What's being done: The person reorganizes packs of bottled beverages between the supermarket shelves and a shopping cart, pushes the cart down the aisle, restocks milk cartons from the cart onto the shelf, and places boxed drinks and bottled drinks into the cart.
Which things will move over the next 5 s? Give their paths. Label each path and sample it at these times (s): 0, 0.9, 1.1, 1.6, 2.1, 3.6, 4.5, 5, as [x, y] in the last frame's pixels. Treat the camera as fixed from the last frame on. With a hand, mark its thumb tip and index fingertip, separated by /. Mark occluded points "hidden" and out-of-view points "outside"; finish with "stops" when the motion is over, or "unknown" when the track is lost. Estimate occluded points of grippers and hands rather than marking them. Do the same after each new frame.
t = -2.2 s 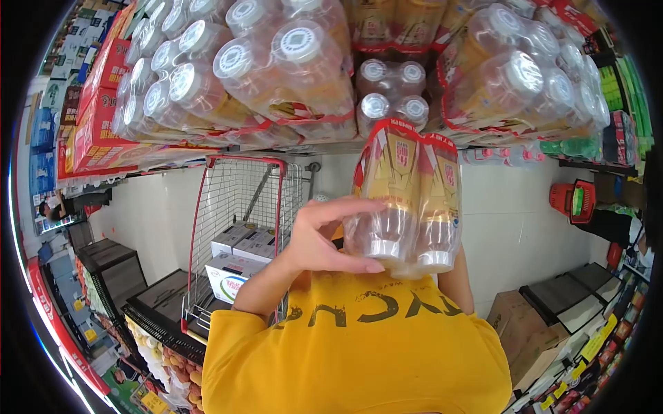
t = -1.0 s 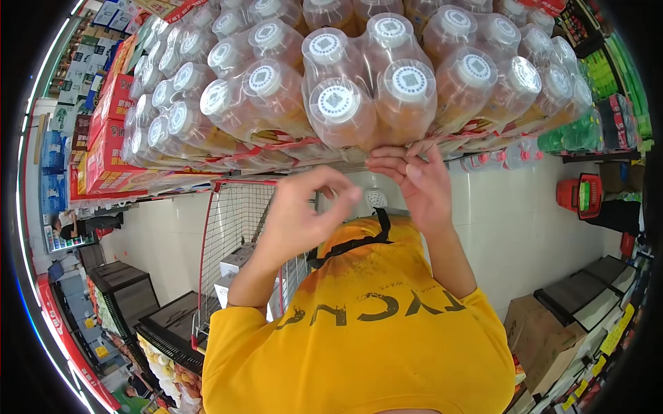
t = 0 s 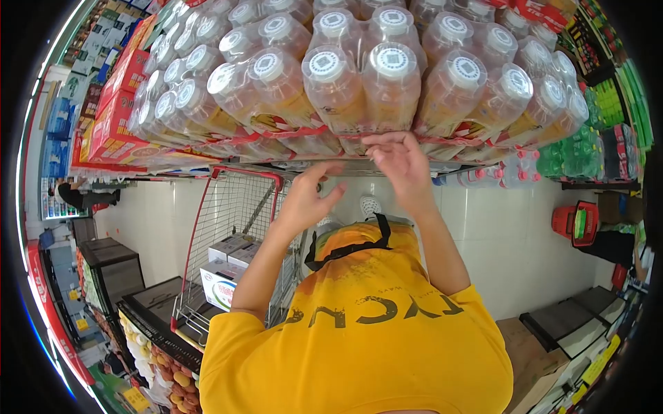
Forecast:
red-trimmed wire shopping cart: [234, 240] [234, 240] [234, 240] [200, 304] [201, 273] [163, 274] [143, 260] [137, 261]
left hand: [342, 187]/[338, 167] [304, 273]/[299, 261] [288, 296]/[277, 285] [273, 320]/[260, 320] [268, 319]/[274, 330] [213, 302]/[217, 309] [187, 288]/[190, 293] [175, 284]/[178, 289]
right hand: [380, 155]/[382, 142] [371, 218]/[370, 217] [314, 244]/[316, 241] [278, 246]/[258, 238] [278, 224]/[280, 222] [213, 225]/[212, 220] [184, 215]/[185, 212] [173, 215]/[175, 213]

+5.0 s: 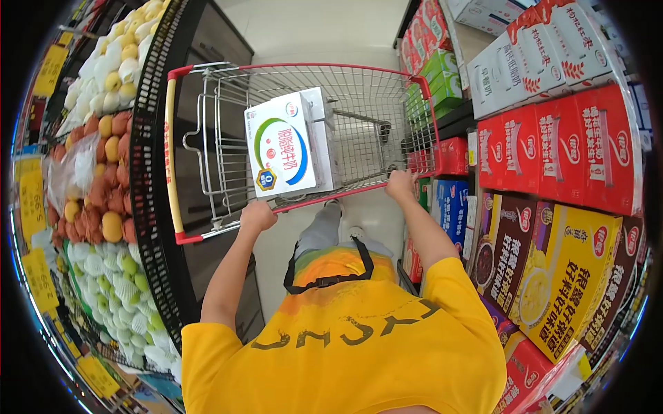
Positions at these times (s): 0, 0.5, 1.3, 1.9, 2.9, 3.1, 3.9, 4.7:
red-trimmed wire shopping cart: [306, 140] [308, 94] [310, 47] [310, 35] [310, 24] [308, 23] [317, 23] [324, 6]
white skim milk carton with green-blue ring: [281, 145] [281, 145] [281, 145] [281, 145] [281, 145] [281, 145] [281, 145] outside
left hand: [273, 216]/[264, 212] [264, 155]/[254, 153] [269, 94]/[261, 96] [272, 72]/[264, 73] [269, 43]/[263, 45] [273, 39]/[272, 36] [301, 34]/[291, 35] outside
right hand: [392, 185]/[394, 181] [374, 150]/[379, 140] [378, 94]/[382, 90] [378, 73]/[381, 71] [373, 52]/[375, 53] [374, 50]/[377, 50] [367, 55]/[371, 49] outside

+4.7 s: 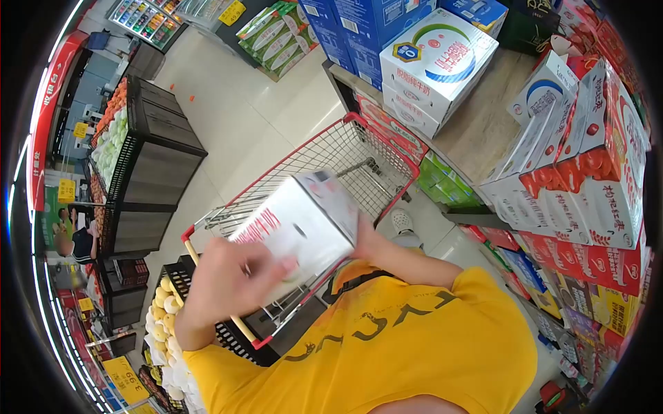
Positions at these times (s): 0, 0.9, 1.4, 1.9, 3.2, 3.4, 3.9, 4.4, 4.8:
white skim milk carton with green-blue ring: [298, 230] [351, 121] [362, 119] [396, 62] [432, 40] [432, 40] [429, 41] [427, 63] [427, 63]
left hand: [284, 261]/[260, 278] [366, 188]/[322, 179] [377, 175]/[366, 159] [405, 113]/[381, 102] [327, 216]/[321, 208] [311, 251]/[304, 250] [326, 269]/[319, 261] [331, 267]/[331, 265] [321, 259]/[313, 247]
right hand: [346, 198]/[315, 199] [455, 106]/[427, 89] [460, 116]/[435, 99] [455, 102]/[475, 90] [421, 97]/[469, 77] [419, 97]/[465, 77] [423, 102]/[460, 86] [421, 176]/[434, 163] [424, 225]/[429, 219]

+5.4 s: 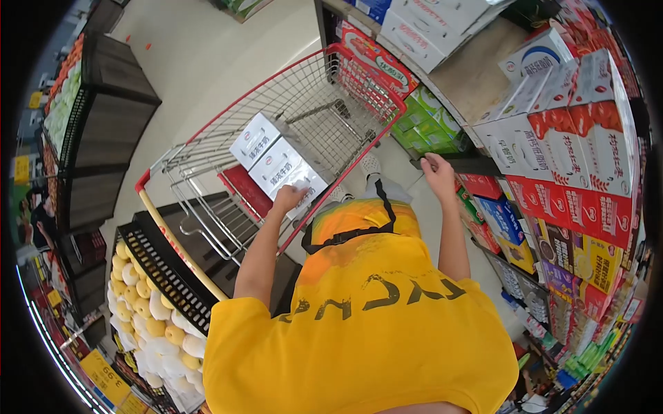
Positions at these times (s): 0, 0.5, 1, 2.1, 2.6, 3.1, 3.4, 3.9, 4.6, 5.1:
white milk carton with yellow 3.9 emblem: [300, 186] [310, 170] [406, 115] [445, 122] [440, 125] [448, 107] [473, 85] [478, 76] stops
left hand: [309, 193]/[297, 199] [316, 167]/[296, 178] [425, 189]/[395, 193] [424, 187]/[416, 179] [414, 185]/[413, 179] [429, 155]/[424, 149] [454, 130]/[441, 123] [467, 114]/[454, 108] [465, 111]/[459, 108] [457, 115]/[465, 103]
right hand: [423, 161]/[427, 154] [393, 159]/[388, 157] unknown

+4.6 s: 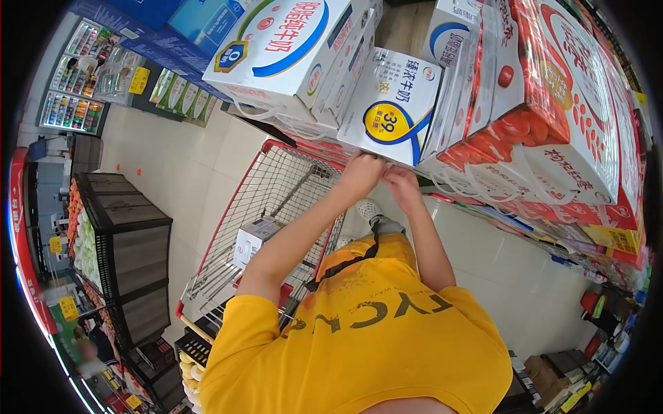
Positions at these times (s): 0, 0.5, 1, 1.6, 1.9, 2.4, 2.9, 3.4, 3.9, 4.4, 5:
left hand: [386, 167]/[381, 165] [373, 182]/[376, 166] [284, 264]/[268, 256] [326, 251]/[333, 242] [331, 251]/[337, 241] [334, 251]/[337, 235] [322, 268]/[319, 241] [316, 266]/[316, 246] [298, 255]/[293, 238] [279, 280]/[277, 282] [280, 268]/[265, 263]
right hand: [387, 173]/[383, 167] [384, 174]/[381, 164] [379, 190]/[375, 186] [326, 242]/[322, 239] [335, 241]/[338, 240] [338, 237]/[341, 233] [325, 244]/[320, 237] [329, 247]/[323, 242] [352, 228]/[350, 226] [414, 231]/[412, 218] [409, 242]/[413, 238]

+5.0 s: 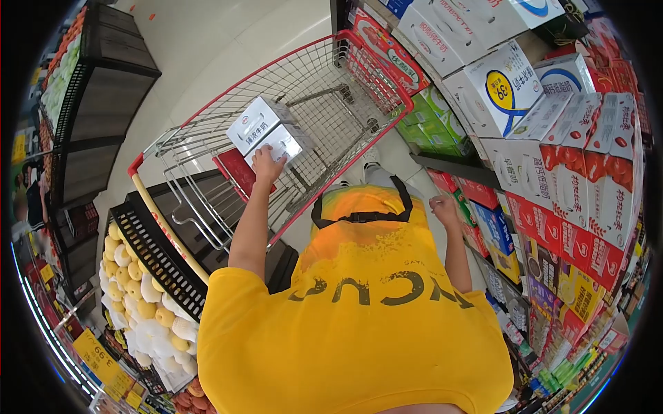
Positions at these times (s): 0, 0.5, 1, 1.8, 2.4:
white milk carton with yellow 3.9 emblem: [278, 148] [285, 152] [305, 156] [477, 155] [502, 145]
left hand: [285, 160]/[269, 148] [290, 156]/[278, 164] [302, 144]/[282, 151] [410, 240]/[398, 234] [432, 225]/[431, 214]
right hand: [430, 200]/[432, 199] [421, 203]/[420, 203] [430, 175]/[428, 176] [485, 114]/[452, 85] [518, 107]/[487, 77]

